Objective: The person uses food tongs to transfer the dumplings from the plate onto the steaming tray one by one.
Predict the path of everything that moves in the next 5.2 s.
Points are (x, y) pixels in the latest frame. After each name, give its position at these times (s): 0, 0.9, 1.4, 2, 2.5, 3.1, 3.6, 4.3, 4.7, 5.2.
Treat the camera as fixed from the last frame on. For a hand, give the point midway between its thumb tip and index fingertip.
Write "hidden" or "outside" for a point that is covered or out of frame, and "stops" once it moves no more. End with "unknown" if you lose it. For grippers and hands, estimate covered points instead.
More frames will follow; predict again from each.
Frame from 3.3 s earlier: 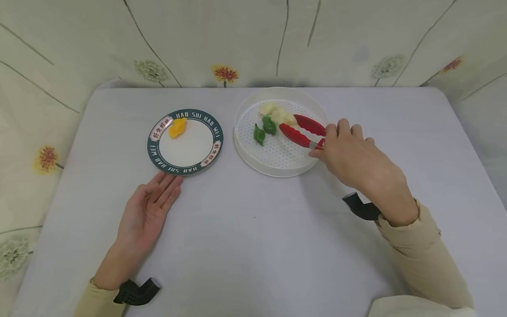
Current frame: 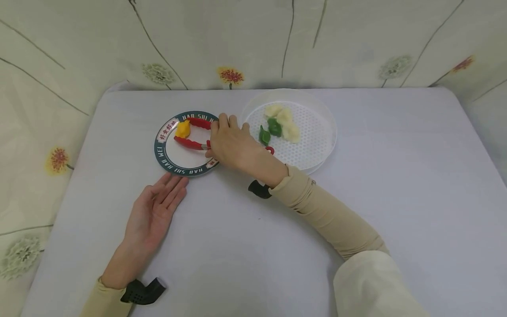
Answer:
red food tongs: (208, 137) (220, 139) (241, 138) (283, 131) (317, 127) (330, 129) (330, 130) (325, 129) (282, 135) (236, 149)
yellow dumpling: (184, 129) (194, 132) (210, 129) (252, 115) (286, 110) (305, 112) (305, 114) (302, 119) stops
right hand: (225, 144) (238, 147) (260, 149) (300, 145) (331, 142) (346, 143) (344, 144) (338, 143) (298, 147) (253, 158)

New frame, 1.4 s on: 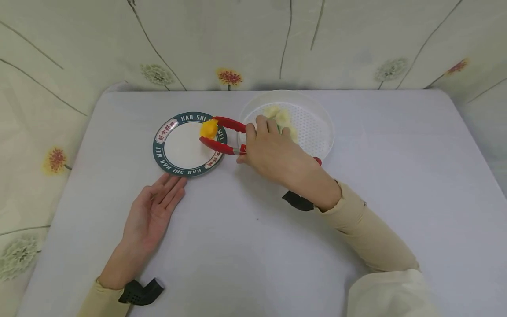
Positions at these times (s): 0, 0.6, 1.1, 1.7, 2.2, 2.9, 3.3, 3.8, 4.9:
red food tongs: (239, 139) (281, 132) (315, 128) (328, 130) (328, 132) (322, 130) (280, 136) (235, 150) (208, 153)
yellow dumpling: (209, 129) (250, 116) (284, 111) (303, 113) (303, 116) (299, 121) stops
right hand: (258, 149) (298, 146) (328, 143) (343, 144) (341, 145) (335, 144) (296, 148) (251, 159) (220, 161)

